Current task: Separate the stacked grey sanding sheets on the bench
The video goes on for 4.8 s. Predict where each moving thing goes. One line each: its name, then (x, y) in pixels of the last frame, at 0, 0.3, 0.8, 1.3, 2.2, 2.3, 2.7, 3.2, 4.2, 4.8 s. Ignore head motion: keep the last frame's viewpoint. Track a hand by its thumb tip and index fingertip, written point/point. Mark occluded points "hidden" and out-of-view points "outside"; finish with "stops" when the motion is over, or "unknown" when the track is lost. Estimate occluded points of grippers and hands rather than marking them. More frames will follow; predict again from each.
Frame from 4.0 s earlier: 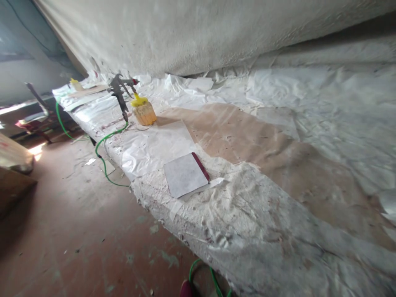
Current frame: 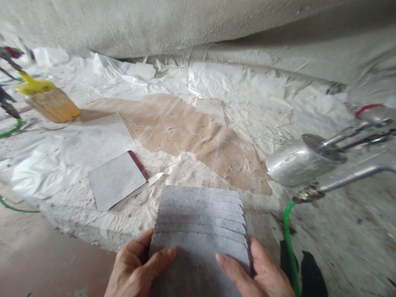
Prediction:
stack of grey sanding sheets: hidden (200, 220) (198, 211) (198, 207) (197, 209) (197, 208) (198, 205) (198, 206) (198, 212) (197, 209)

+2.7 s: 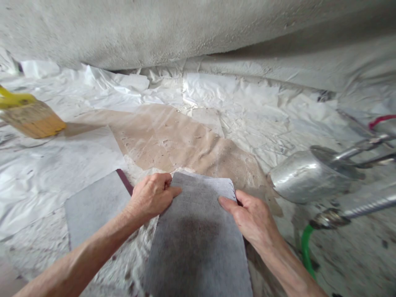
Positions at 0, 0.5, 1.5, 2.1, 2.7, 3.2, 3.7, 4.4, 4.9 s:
stack of grey sanding sheets: (199, 236) (199, 237) (199, 245) (198, 243) (197, 246) (197, 250) (199, 252) stops
left hand: (178, 187)/(166, 193) (178, 191)/(165, 197) (182, 197)/(176, 188) (173, 198)/(158, 208) (173, 200)/(167, 191) (176, 207)/(176, 192) (177, 207)/(162, 209) (170, 205)/(159, 218) (175, 213)/(173, 201)
right hand: (223, 197)/(233, 210) (225, 201)/(227, 211) (220, 205)/(224, 193) (227, 207)/(239, 221) (227, 210)/(237, 200) (220, 213)/(223, 195) (221, 215)/(236, 220) (226, 215)/(238, 228) (226, 222)/(229, 208)

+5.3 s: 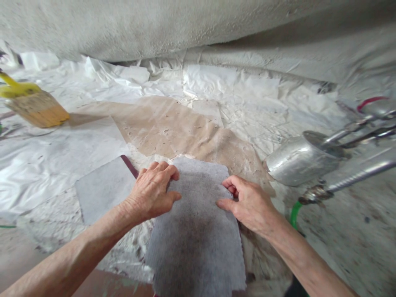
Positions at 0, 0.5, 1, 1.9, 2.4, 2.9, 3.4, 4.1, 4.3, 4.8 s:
stack of grey sanding sheets: (197, 225) (198, 226) (198, 226) (198, 228) (199, 230) (197, 229) (197, 230) (197, 233) stops
left hand: (177, 192)/(177, 181) (178, 189)/(172, 184) (171, 184)/(167, 190) (176, 194)/(174, 184) (177, 194)/(172, 190) (170, 193)/(164, 198) (172, 193)/(166, 197) (172, 199)/(168, 186) (174, 201)/(176, 195) (166, 197)/(162, 205)
right hand: (221, 201)/(224, 193) (223, 198)/(228, 200) (224, 195)/(233, 204) (219, 205)/(223, 199) (224, 202)/(226, 208) (223, 200)/(230, 211) (223, 201)/(228, 203) (219, 211)/(228, 212) (222, 209)/(227, 216) (226, 206)/(232, 219)

